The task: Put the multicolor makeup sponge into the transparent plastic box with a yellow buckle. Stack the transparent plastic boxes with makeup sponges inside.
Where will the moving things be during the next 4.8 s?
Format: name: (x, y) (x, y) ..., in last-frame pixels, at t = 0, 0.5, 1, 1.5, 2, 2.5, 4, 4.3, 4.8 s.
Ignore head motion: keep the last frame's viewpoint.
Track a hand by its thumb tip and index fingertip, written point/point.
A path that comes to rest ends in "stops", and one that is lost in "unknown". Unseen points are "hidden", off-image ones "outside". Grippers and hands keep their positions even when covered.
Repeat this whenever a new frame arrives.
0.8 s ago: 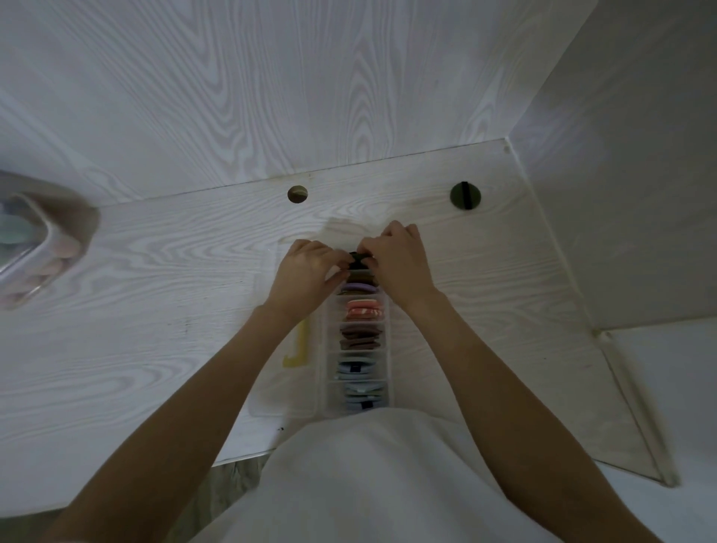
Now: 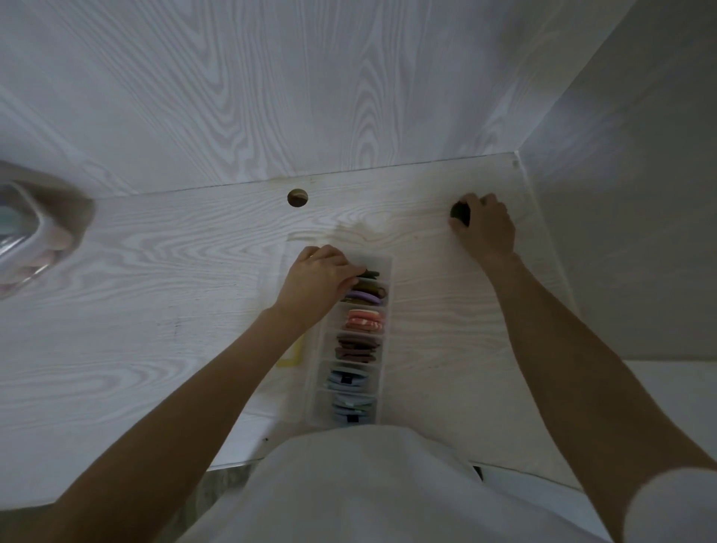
dark green round makeup puff: (462, 213) (364, 259) (361, 269) (359, 266) hidden hidden hidden hidden hidden
clear compartment box with yellow handle: (356, 339) (356, 339) (356, 339) (354, 333) (304, 292) (294, 290) (442, 246) (507, 206) (526, 195)
left hand: (352, 281)/(354, 274) (349, 283)/(352, 276) (345, 273)/(346, 257) (266, 329)/(236, 299) (300, 333)/(290, 294) (285, 349)/(296, 308) (395, 246)/(417, 232) (472, 217)/(495, 183) (497, 194)/(517, 162)
right hand: (455, 217)/(466, 202) (379, 257)/(375, 251) (384, 264)/(380, 267) (381, 317)/(395, 282) (372, 286)/(370, 275) (323, 284)/(333, 244) (456, 290)/(490, 264) (506, 262)/(544, 244) (523, 258)/(536, 242)

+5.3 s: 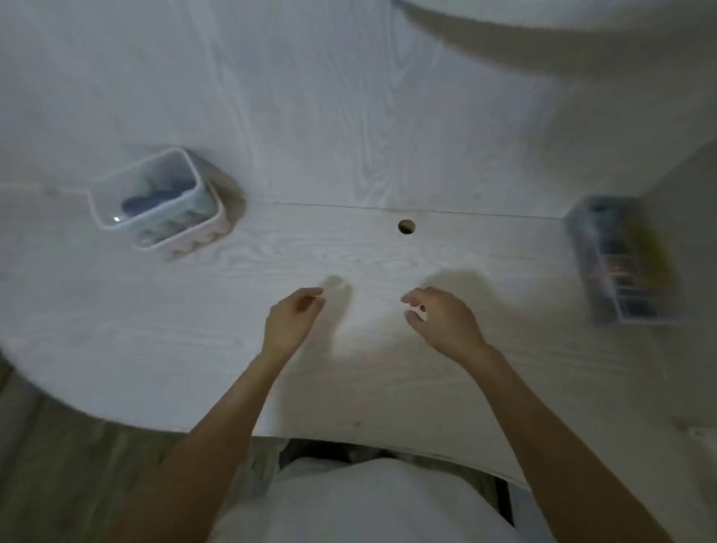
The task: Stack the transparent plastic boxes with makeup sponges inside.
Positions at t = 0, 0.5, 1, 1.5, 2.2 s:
stacked clear tubs of egg-shaped sponges: (160, 204) (160, 204) (167, 204) (358, 259) (542, 242)
left hand: (323, 298)/(323, 291) (75, 228)/(80, 237) (114, 216)/(133, 224) (307, 274)/(313, 277) (515, 237)/(492, 245)
right hand: (407, 309)/(403, 298) (183, 184)/(212, 181) (185, 194)/(215, 191) (394, 287)/(399, 277) (584, 274)/(567, 276)

